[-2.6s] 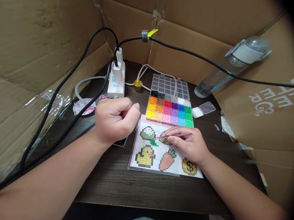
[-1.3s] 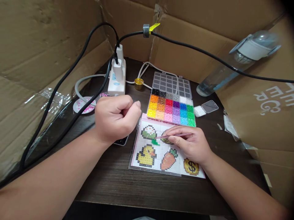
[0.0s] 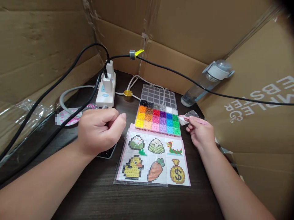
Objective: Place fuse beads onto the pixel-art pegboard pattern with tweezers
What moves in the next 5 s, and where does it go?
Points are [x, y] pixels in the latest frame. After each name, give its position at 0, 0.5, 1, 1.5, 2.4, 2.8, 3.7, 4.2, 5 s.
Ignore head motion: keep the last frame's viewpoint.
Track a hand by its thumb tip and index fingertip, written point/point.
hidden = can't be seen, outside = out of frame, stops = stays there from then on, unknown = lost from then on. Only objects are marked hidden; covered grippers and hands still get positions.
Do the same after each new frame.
pink tweezers: [194, 120] [186, 127] [161, 147] [161, 147] [195, 120] [191, 121] [162, 145] [167, 139] [193, 122]
right hand: [188, 117]/[187, 118] [182, 127]/[180, 124] [157, 149]/[155, 148] [156, 149]/[153, 149] [188, 117]/[189, 117] [187, 121]/[185, 121] [156, 147]/[154, 147] [164, 140]/[160, 139] [188, 119]/[187, 119]

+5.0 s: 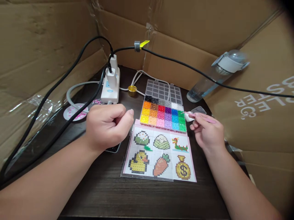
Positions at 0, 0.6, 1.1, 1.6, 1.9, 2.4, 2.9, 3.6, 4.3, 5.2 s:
pink tweezers: [200, 117] [169, 143] [171, 143] [169, 143] [169, 143] [175, 137] [200, 114] [191, 124] [168, 144] [199, 115]
right hand: [195, 114]/[194, 115] [165, 145]/[161, 144] [168, 146]/[165, 145] [165, 146]/[162, 145] [164, 146]/[160, 144] [171, 139]/[169, 138] [193, 113]/[194, 113] [184, 124]/[181, 122] [164, 147]/[160, 147] [194, 112]/[193, 112]

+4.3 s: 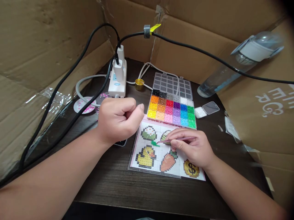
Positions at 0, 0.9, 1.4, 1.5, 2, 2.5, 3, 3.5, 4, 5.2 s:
pink tweezers: [176, 139] [211, 110] [210, 111] [190, 123] [175, 139] [175, 139] [206, 114] [212, 112] [176, 137] [209, 112]
right hand: [171, 142]/[167, 142] [205, 106]/[204, 107] [206, 111]/[204, 110] [188, 123]/[185, 120] [170, 140]/[166, 140] [170, 140]/[167, 141] [202, 114]/[199, 114] [206, 106]/[207, 108] [171, 139]/[168, 139] [206, 107]/[207, 107]

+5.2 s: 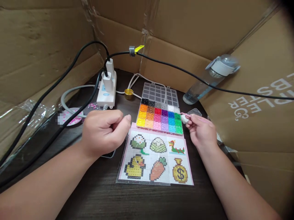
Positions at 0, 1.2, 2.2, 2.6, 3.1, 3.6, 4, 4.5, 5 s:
pink tweezers: [193, 119] [192, 121] [193, 122] [193, 123] [196, 123] [162, 147] [161, 147] [162, 145] [197, 117]
right hand: [190, 115]/[191, 115] [190, 116]/[191, 118] [192, 118]/[194, 120] [193, 117]/[193, 119] [191, 121]/[189, 121] [157, 150]/[153, 148] [156, 150]/[151, 149] [157, 148]/[153, 148] [191, 114]/[191, 114]

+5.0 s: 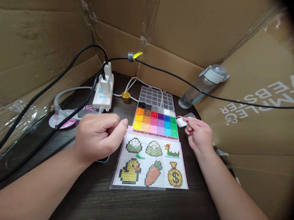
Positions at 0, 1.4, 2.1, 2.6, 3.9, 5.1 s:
pink tweezers: [192, 121] [157, 152] [164, 142] [189, 124] [157, 151] [156, 152]
left hand: [127, 123]/[106, 137] [128, 126]/[109, 142] [128, 126]/[108, 141] [127, 124]/[107, 138] [132, 122]/[113, 138] [134, 124]/[113, 139]
right hand: [187, 118]/[186, 118] [150, 153]/[147, 153] [159, 142]/[156, 141] [184, 120]/[184, 119] [152, 154]/[148, 153] [150, 155]/[146, 154]

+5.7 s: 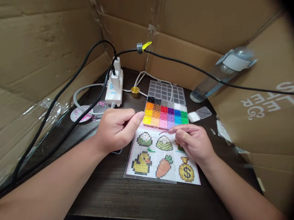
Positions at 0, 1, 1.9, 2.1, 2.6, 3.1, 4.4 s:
pink tweezers: [178, 130] [206, 116] [168, 145] [168, 145] [172, 141] [206, 116] [169, 144]
left hand: [142, 116]/[124, 131] [142, 115]/[123, 129] [141, 112]/[137, 125] stops
right hand: [176, 131]/[172, 130] [200, 112]/[197, 112] [162, 147]/[158, 147] [162, 147]/[158, 147] [165, 143]/[163, 143] [200, 112]/[199, 113] [162, 146]/[159, 146]

